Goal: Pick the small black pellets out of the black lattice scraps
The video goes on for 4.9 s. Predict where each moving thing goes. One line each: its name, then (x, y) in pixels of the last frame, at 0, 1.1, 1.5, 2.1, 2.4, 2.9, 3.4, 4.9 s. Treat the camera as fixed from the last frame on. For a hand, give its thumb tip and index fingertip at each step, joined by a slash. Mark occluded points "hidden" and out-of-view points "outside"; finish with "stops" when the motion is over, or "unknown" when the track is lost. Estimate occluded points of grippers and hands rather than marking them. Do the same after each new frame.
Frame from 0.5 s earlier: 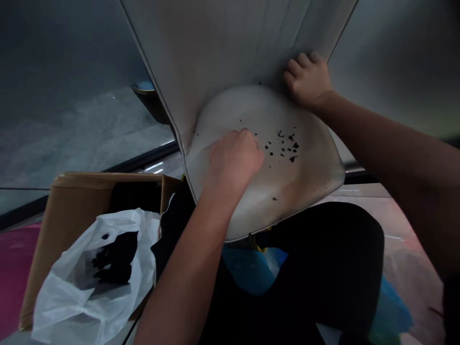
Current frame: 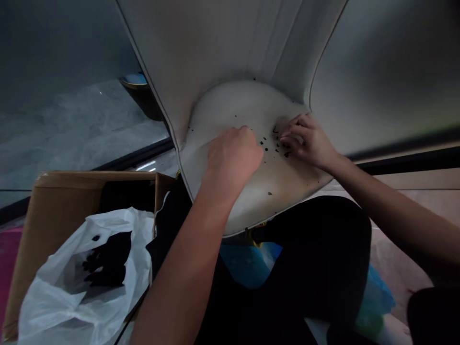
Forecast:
left hand: (248, 140)/(247, 149) (246, 154)/(251, 156) (251, 154)/(256, 158) (243, 150)/(247, 151) (247, 150)/(249, 152) (244, 148)/(248, 145) (227, 145)/(230, 144) (229, 139)/(229, 141)
right hand: (281, 136)/(281, 141) (254, 76)/(254, 88) (255, 73)/(251, 79) (261, 77)/(259, 76) (261, 80)/(260, 80) (250, 130)/(251, 130) (250, 128)/(249, 131) (289, 136)/(288, 129)

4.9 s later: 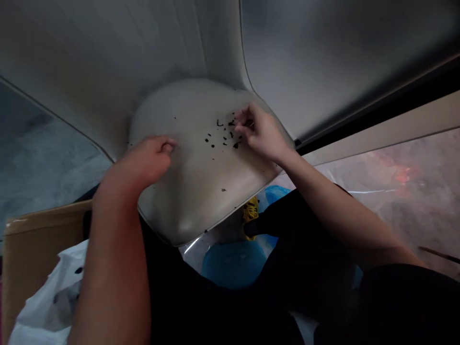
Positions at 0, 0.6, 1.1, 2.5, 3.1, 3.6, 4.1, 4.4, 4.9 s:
small black scraps: (226, 134) (228, 134) (233, 135) (235, 136) (234, 139) (244, 130) (235, 134) (233, 137) (233, 137)
left hand: (167, 148)/(175, 148) (224, 149)/(209, 126) (233, 144)/(227, 121) (211, 137)/(212, 127) (217, 142)/(224, 140) (250, 144)/(251, 135) (228, 121)/(230, 129) (209, 119)/(213, 127) (210, 119)/(214, 129)
right hand: (236, 127)/(232, 121) (228, 131)/(222, 119) (235, 124)/(224, 125) (255, 130)/(226, 120) (245, 144)/(223, 136) (238, 198)/(226, 177) (241, 178)/(228, 164) (235, 143)/(226, 117) (241, 150)/(226, 125)

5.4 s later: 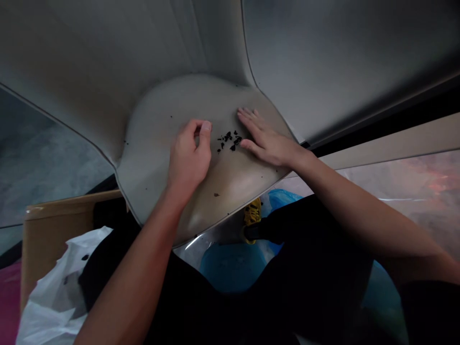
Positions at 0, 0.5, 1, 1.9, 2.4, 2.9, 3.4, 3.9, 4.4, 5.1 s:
left hand: (208, 122)/(213, 132) (208, 124)/(215, 133) (207, 132)/(213, 132) (203, 143)/(214, 144) (204, 145)/(214, 146) (208, 147)/(215, 147) (209, 147)/(217, 148) (228, 157)/(227, 139) (228, 158)/(219, 137) (228, 161)/(226, 141)
right hand: (239, 146)/(231, 115) (240, 144)/(229, 123) (242, 142)/(230, 126) (247, 148)/(234, 129) (246, 132)/(233, 126) (244, 143)/(230, 136) (243, 142)/(231, 134) (240, 136)/(226, 128) (243, 127)/(231, 125) (238, 138)/(227, 131)

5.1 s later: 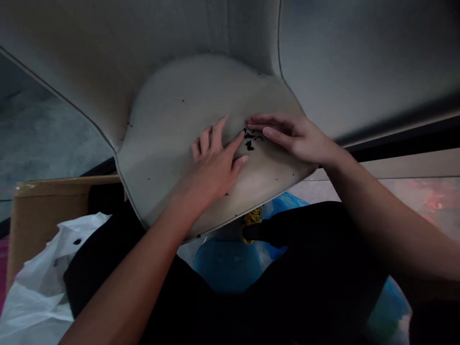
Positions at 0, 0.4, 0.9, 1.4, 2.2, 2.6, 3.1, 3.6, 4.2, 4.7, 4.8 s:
left hand: (241, 157)/(241, 134) (234, 152)/(234, 130) (235, 152)/(235, 130) (237, 151)/(238, 139) (208, 149)/(205, 126) (229, 150)/(222, 126) (229, 154)/(227, 128) (218, 148)/(232, 128) (229, 149)/(235, 135) (240, 143)/(248, 136) (240, 141)/(247, 137)
right hand: (260, 131)/(246, 123) (266, 124)/(255, 117) (261, 133)/(248, 117) (255, 141)/(242, 120) (239, 144)/(240, 146) (246, 146)/(238, 146) (256, 135)/(242, 131) (237, 147)/(238, 129) (246, 133)/(248, 137) (252, 137)/(255, 138) (252, 139)/(254, 140)

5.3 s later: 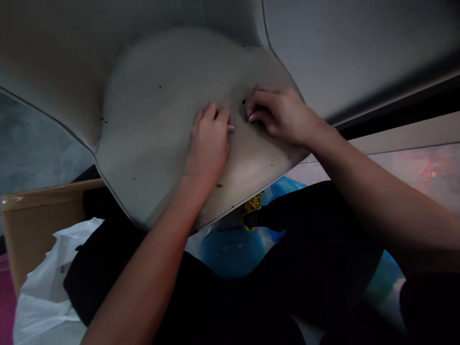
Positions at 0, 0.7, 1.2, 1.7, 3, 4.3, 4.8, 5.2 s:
small black scraps: (249, 112) (247, 99) (249, 118) (248, 113) (211, 145) hidden hidden (284, 124)
left hand: (218, 127)/(233, 132) (216, 133)/(227, 139) (221, 122)/(231, 127) (215, 128)/(229, 131) (213, 192)/(222, 186) (248, 217)/(259, 224) (234, 214)/(243, 223) (245, 209)/(254, 217)
right hand: (249, 117)/(251, 121) (246, 98)/(241, 103) (252, 120)/(249, 126) (253, 115)/(247, 120) (217, 141)/(208, 147) (221, 140)/(207, 139) (217, 142)/(206, 140) (280, 118)/(277, 123)

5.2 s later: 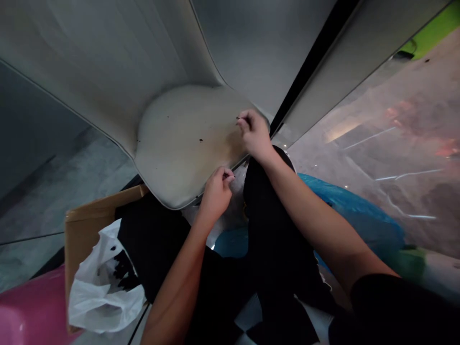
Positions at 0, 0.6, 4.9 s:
left hand: (227, 178)/(232, 179) (216, 175)/(219, 175) (351, 208)/(347, 214)
right hand: (235, 116)/(233, 119) (203, 135)/(198, 138) (314, 206)/(319, 204)

